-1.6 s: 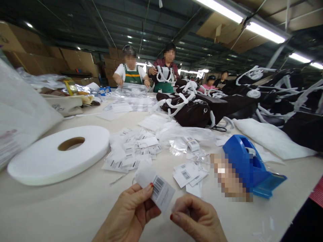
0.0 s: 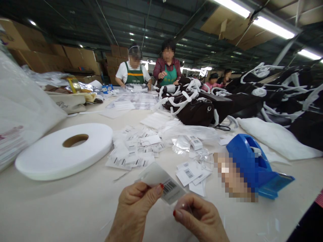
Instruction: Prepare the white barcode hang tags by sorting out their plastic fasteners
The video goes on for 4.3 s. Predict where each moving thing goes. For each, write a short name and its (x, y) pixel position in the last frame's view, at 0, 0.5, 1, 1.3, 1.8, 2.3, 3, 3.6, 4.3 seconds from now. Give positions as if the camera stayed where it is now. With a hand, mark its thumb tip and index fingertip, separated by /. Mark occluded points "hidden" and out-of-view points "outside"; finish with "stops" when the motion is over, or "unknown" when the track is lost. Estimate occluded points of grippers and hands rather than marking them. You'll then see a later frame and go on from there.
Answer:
small clear plastic sleeve: (175, 215) (175, 215) (174, 217) (173, 219) (173, 217) (173, 217) (174, 214) (176, 217) (179, 222)
left hand: (166, 184)/(165, 177) (164, 183)/(164, 177) (164, 183)/(165, 185) (161, 182)/(162, 188) (163, 183)/(164, 188) (163, 180)/(166, 180) (162, 182)/(164, 188) (164, 186)/(167, 189) (166, 188)/(169, 191)
right hand: (176, 212)/(180, 216) (176, 211)/(180, 216) (176, 214)/(179, 219) (176, 215)/(180, 219) (177, 213)/(180, 218) (176, 213)/(180, 219) (178, 205)/(178, 213) (178, 202)/(180, 214) (176, 202)/(175, 209)

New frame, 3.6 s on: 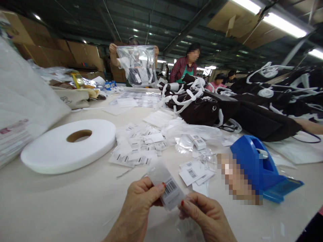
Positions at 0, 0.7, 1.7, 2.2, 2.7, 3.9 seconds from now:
white barcode hang tag with string: (166, 186) (168, 188) (185, 230) (190, 227) (185, 227) (181, 228)
small clear plastic sleeve: (181, 216) (183, 222) (195, 219) (202, 217) (201, 208) (188, 214)
left hand: (169, 185)/(172, 188) (171, 187)/(174, 190) (181, 217)/(177, 226) (189, 238)/(187, 226) (191, 225)/(188, 221) (184, 224)/(182, 223)
right hand: (183, 202)/(184, 213) (181, 202)/(179, 209) unknown

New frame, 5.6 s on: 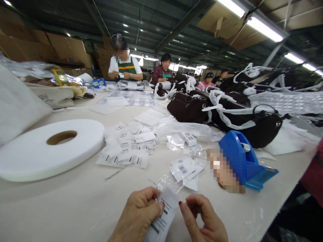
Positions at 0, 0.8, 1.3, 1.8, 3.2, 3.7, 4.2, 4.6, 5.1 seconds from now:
white barcode hang tag with string: (163, 215) (141, 196) (144, 193) (150, 200) (173, 212) (170, 215) (173, 217) (177, 220) (174, 216)
small clear plastic sleeve: (169, 195) (167, 186) (168, 197) (169, 212) (174, 191) (170, 195) (173, 190) (175, 191) (194, 185)
left hand: (167, 204)/(165, 207) (147, 184)/(147, 182) (151, 183)/(150, 179) (158, 188)/(157, 186) (179, 209)/(179, 199) (176, 211)/(172, 213) (176, 209)/(168, 208) (177, 214)/(173, 213) (173, 214)/(168, 214)
right hand: (184, 203)/(185, 201) (173, 195)/(163, 192) unknown

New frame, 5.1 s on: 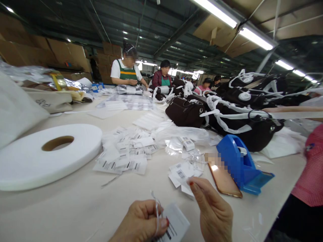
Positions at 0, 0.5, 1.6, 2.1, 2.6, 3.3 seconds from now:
white barcode hang tag with string: (173, 225) (158, 216) hidden hidden hidden (165, 224)
small clear plastic sleeve: (192, 192) (187, 197) (183, 218) (188, 203) (183, 203) (176, 213)
left hand: (171, 222)/(166, 222) (165, 206)/(159, 205) unknown
right hand: (191, 188)/(189, 183) (192, 204)/(184, 199) (184, 204)/(180, 208) (195, 193)/(195, 200) (191, 195)/(191, 202) (184, 201)/(183, 208)

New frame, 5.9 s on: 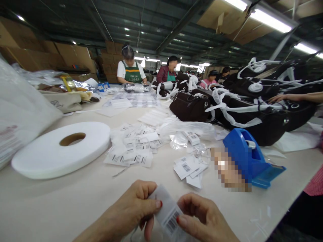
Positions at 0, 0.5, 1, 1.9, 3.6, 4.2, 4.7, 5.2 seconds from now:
white barcode hang tag with string: (168, 214) (168, 221) (169, 225) (182, 215) hidden (166, 238) outside outside
small clear plastic sleeve: (169, 218) (168, 223) (170, 227) (182, 217) hidden hidden outside outside
left hand: (165, 204)/(165, 212) (165, 206)/(160, 215) (163, 211)/(161, 218) (179, 216)/(180, 206) unknown
right hand: (180, 214)/(180, 212) (169, 205)/(169, 218) (166, 199)/(167, 215) (182, 190)/(182, 203) unknown

